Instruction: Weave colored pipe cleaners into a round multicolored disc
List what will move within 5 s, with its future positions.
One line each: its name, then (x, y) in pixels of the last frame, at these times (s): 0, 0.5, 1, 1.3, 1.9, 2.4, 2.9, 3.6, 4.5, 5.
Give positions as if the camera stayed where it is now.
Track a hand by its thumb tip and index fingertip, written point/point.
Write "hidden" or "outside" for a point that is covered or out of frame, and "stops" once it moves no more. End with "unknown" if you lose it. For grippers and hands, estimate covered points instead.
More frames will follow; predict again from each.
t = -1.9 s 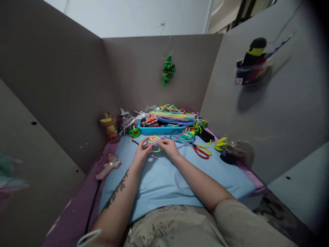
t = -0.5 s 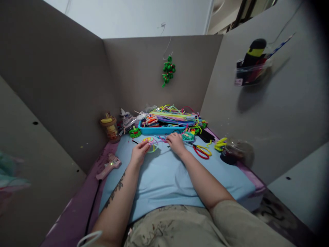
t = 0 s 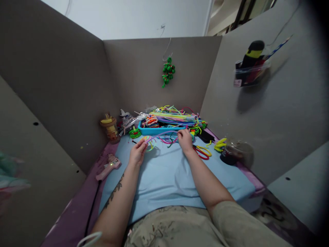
multicolored woven pipe cleaner disc: (146, 141) (148, 141) (151, 141) (154, 140) (166, 135) (170, 131) (154, 142) (151, 142) (149, 141) (155, 137)
purple pipe cleaner: (164, 133) (159, 136) (160, 140) (160, 143) (152, 142) (161, 139) (144, 141) (137, 173) (143, 175) (147, 164)
left hand: (146, 143)/(144, 140) (149, 144)/(147, 141) (151, 146)/(150, 143) (153, 146)/(150, 139) (144, 144)/(145, 146) (126, 142)/(133, 143) (155, 147)/(152, 139) (154, 146)/(152, 141) (155, 146)/(153, 142) (152, 144)/(148, 137)
right hand: (179, 133)/(176, 134) (162, 139)/(164, 139) (154, 147)/(154, 147) (156, 144)/(156, 144) (169, 136)/(170, 138) (174, 134)/(176, 136) (158, 146)/(161, 147) (157, 146)/(158, 145) (156, 145)/(156, 145) (161, 141)/(161, 143)

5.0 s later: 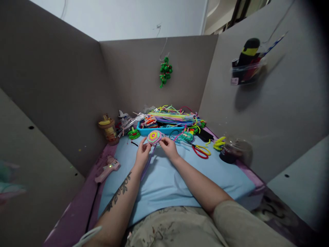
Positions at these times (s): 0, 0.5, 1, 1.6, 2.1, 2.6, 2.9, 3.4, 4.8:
multicolored woven pipe cleaner disc: (154, 137) (152, 141) (151, 144) (151, 145) (151, 145) (152, 145) (154, 145) (154, 146) (155, 142)
purple pipe cleaner: (147, 165) (154, 151) (155, 158) (157, 161) (160, 168) (163, 168) (164, 169) (172, 175) (178, 161)
left hand: (150, 144)/(147, 138) (153, 149)/(148, 139) (152, 147)/(150, 146) (153, 148)/(152, 147) (155, 149)/(154, 149) (153, 150)/(154, 147) (153, 150)/(155, 147) (155, 151)/(153, 148) (156, 150)/(153, 148)
right hand: (160, 142)/(160, 143) (157, 148)/(153, 146) (158, 144)/(156, 144) (156, 146)/(156, 147) (156, 145)/(159, 149) (157, 147)/(156, 149) (156, 147)/(154, 149) (157, 149)/(157, 151) (159, 146)/(160, 147)

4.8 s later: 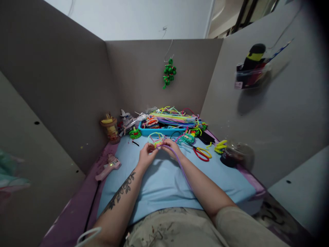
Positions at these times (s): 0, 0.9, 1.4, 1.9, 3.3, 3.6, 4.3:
multicolored woven pipe cleaner disc: (156, 142) (155, 143) (160, 138) (160, 141) (156, 149) (155, 149) (156, 146)
purple pipe cleaner: (179, 162) (162, 181) (149, 174) (143, 172) (147, 185) stops
left hand: (158, 150)/(155, 148) (156, 148)/(152, 146) (156, 147)/(154, 146) (149, 149)/(151, 148) (155, 148)/(156, 151) stops

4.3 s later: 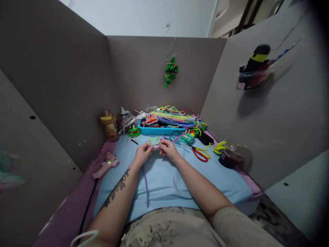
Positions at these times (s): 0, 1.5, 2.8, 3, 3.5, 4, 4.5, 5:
multicolored woven pipe cleaner disc: (155, 145) (158, 137) (157, 147) (157, 148) (157, 145) stops
purple pipe cleaner: (147, 184) (150, 140) (135, 155) (135, 155) (135, 154) (143, 145) (135, 142) (134, 141)
left hand: (153, 147)/(153, 149) (147, 145)/(148, 138) (155, 149)/(156, 149) (155, 149)/(156, 150) (155, 148)/(155, 149) (152, 147)/(153, 147) stops

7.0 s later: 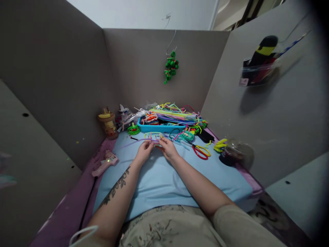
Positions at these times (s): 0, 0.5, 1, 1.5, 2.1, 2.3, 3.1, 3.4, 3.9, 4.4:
multicolored woven pipe cleaner disc: (154, 139) (152, 139) (153, 141) (155, 140) (155, 147) stops
purple pipe cleaner: (140, 139) (142, 165) (163, 157) (168, 129) (164, 131) (160, 134) (160, 137) (159, 138) (165, 146) (160, 143)
left hand: (154, 143)/(154, 143) (152, 143)/(153, 143) (152, 143)/(153, 144) (153, 145)/(149, 135) (151, 148)/(156, 142) (150, 147)/(156, 143) (150, 146)/(152, 142) (149, 146)/(151, 142) stops
right hand: (159, 141)/(160, 143) (158, 146)/(154, 144) (162, 144)/(158, 141) (161, 139)/(163, 145) (158, 142)/(161, 147) (160, 141)/(161, 144) (175, 134)/(173, 133) (168, 136)/(167, 137) (160, 141)/(161, 141) (158, 144)/(159, 142)

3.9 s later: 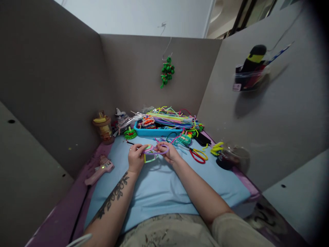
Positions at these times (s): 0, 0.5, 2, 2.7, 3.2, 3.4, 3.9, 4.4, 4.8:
multicolored woven pipe cleaner disc: (150, 152) (150, 154) (162, 144) (153, 155) (152, 159) (152, 159) (153, 160) (150, 151) (151, 151)
purple pipe cleaner: (162, 151) (157, 148) (150, 144) (160, 175) (168, 174) (167, 176) (169, 180) (166, 160) (161, 160)
left hand: (143, 150)/(147, 145) (144, 151)/(149, 146) (133, 143)/(134, 149) (154, 157)/(154, 152) (153, 156)/(152, 155) (153, 157)/(152, 155) (154, 158)/(151, 155) (149, 151)/(148, 149) (148, 150)/(147, 147)
right hand: (157, 146)/(158, 145) (155, 149)/(156, 147) (168, 140)/(169, 139) (158, 151)/(154, 151) (157, 154)/(153, 151) (155, 155)/(153, 154) (155, 157)/(155, 157) (159, 148)/(156, 143) (156, 151)/(154, 149)

